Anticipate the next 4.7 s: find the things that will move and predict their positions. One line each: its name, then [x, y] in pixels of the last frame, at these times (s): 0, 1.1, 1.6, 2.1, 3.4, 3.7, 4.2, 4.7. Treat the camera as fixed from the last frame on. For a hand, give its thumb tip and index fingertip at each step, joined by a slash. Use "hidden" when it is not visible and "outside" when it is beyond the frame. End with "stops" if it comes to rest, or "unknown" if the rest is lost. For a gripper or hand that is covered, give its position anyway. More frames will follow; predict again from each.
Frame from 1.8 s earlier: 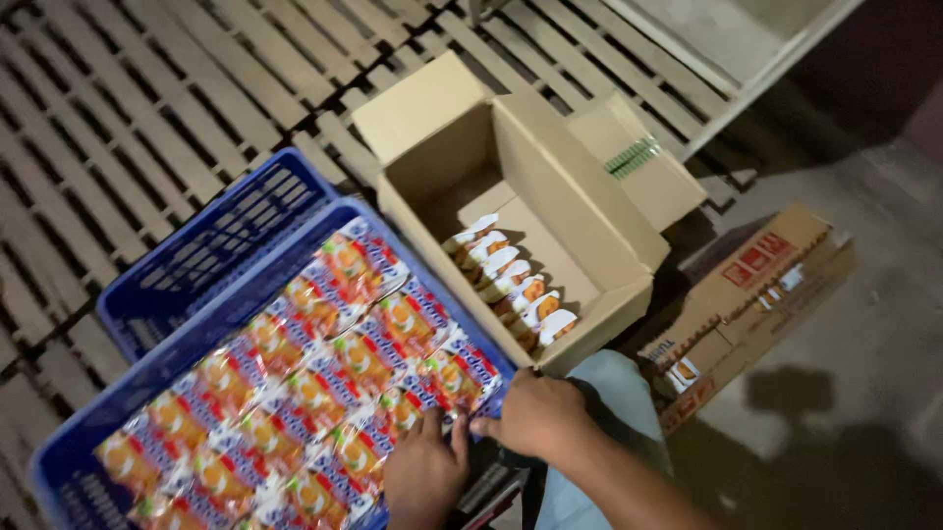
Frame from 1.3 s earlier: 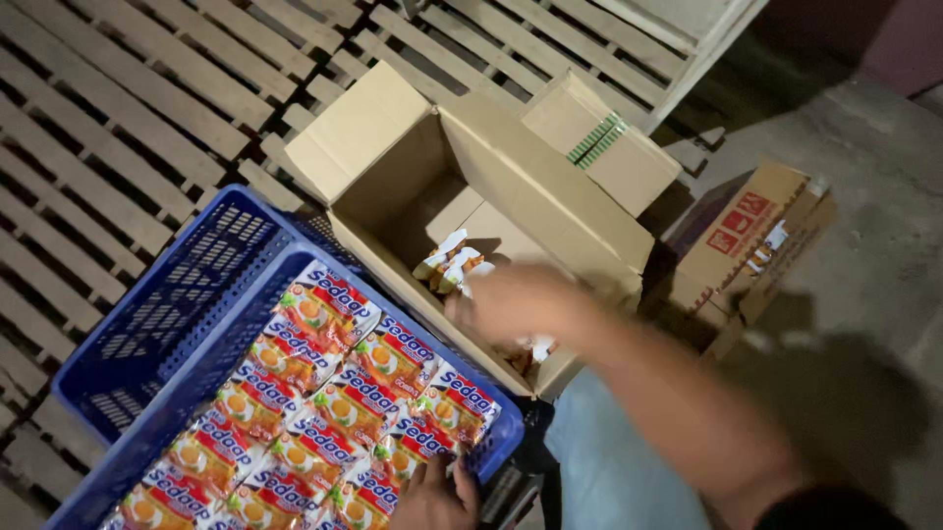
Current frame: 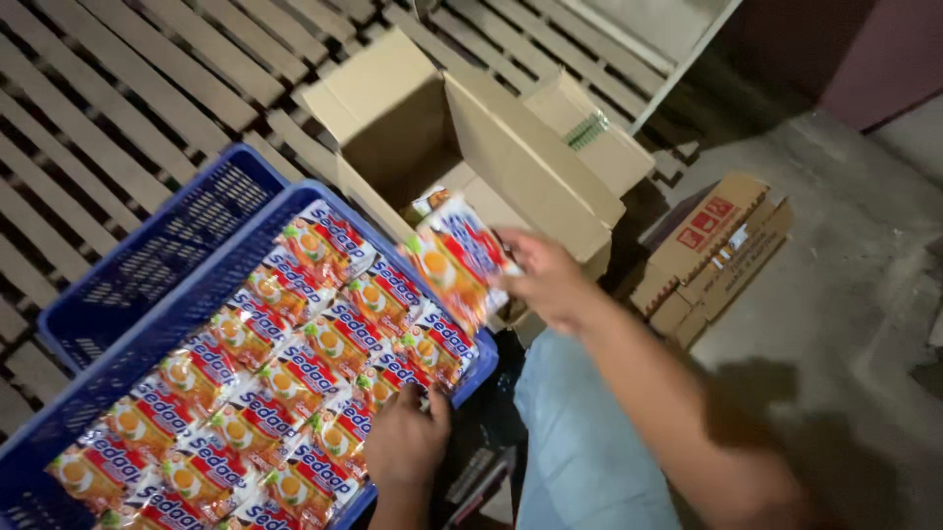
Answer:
blue plastic crate of noodle packets: [250, 390] [227, 517] [234, 486] [225, 454] [266, 428] [248, 455] [258, 442] [252, 377]
Mie Sedaap noodle packet: [461, 261] [464, 457] [373, 466] [262, 424] [277, 292] stops
left hand: [436, 387]/[423, 406] [398, 492]/[413, 466] [357, 505]/[302, 458] [255, 443]/[216, 426] [380, 438]/[376, 415] [433, 435]/[425, 416] [435, 385]/[431, 393] [439, 377]/[439, 387]
right hand: [490, 282]/[484, 238] [493, 513]/[485, 418] [471, 420]/[499, 356] [424, 419]/[449, 356] [470, 406]/[472, 345] [454, 416]/[498, 341] [454, 407]/[493, 339] [464, 411]/[492, 345]

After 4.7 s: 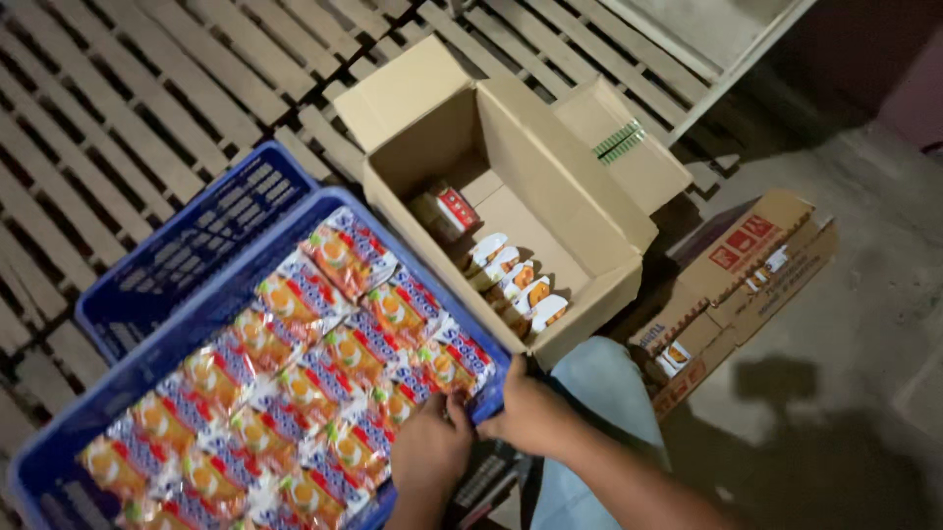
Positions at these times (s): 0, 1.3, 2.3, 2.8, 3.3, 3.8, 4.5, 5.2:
blue plastic crate of noodle packets: [273, 390] [309, 369] [285, 418] outside [269, 442] [288, 431] [281, 418] [287, 420]
Mie Sedaap noodle packet: [454, 211] [439, 215] [556, 460] outside outside [273, 458] [255, 333] [253, 339]
left hand: [455, 397]/[455, 405] [448, 416]/[450, 417] [459, 422]/[460, 424] outside/[433, 478] outside [264, 478]/[237, 463] [261, 354]/[223, 334] [432, 435]/[434, 415]
right hand: [479, 433]/[510, 366] [438, 224]/[453, 209] [565, 505]/[590, 490] outside [464, 420]/[474, 375] [468, 424]/[516, 365] [474, 428]/[516, 378] [468, 431]/[510, 375]

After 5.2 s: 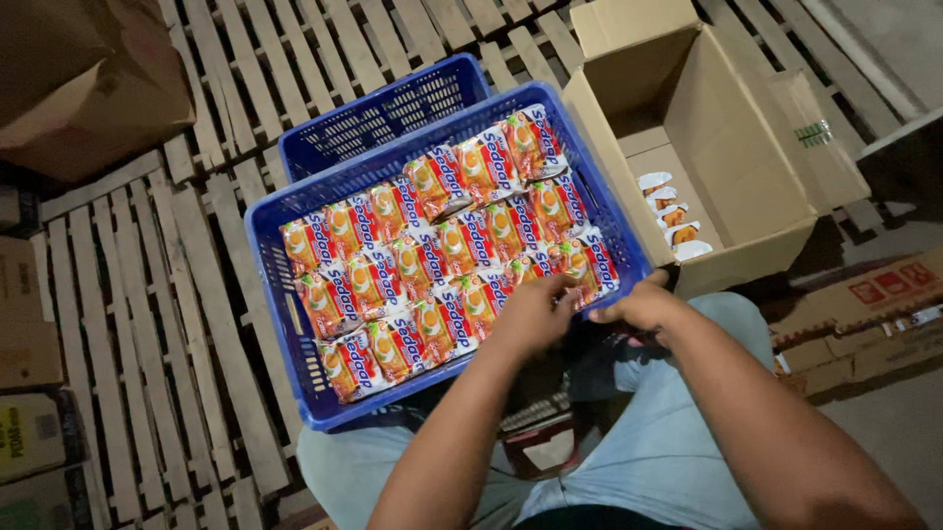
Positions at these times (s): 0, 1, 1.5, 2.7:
blue plastic crate of noodle packets: [446, 253] [479, 212] [483, 221] [456, 238]
Mie Sedaap noodle packet: [654, 181] [654, 181] [654, 181] [682, 202]
left hand: [575, 295]/[577, 284] [597, 287]/[595, 289] [598, 291]/[599, 288] [617, 287]/[606, 288]
right hand: [591, 317]/[641, 290] [618, 319]/[641, 282] [702, 154]/[723, 185] [707, 223]/[717, 186]

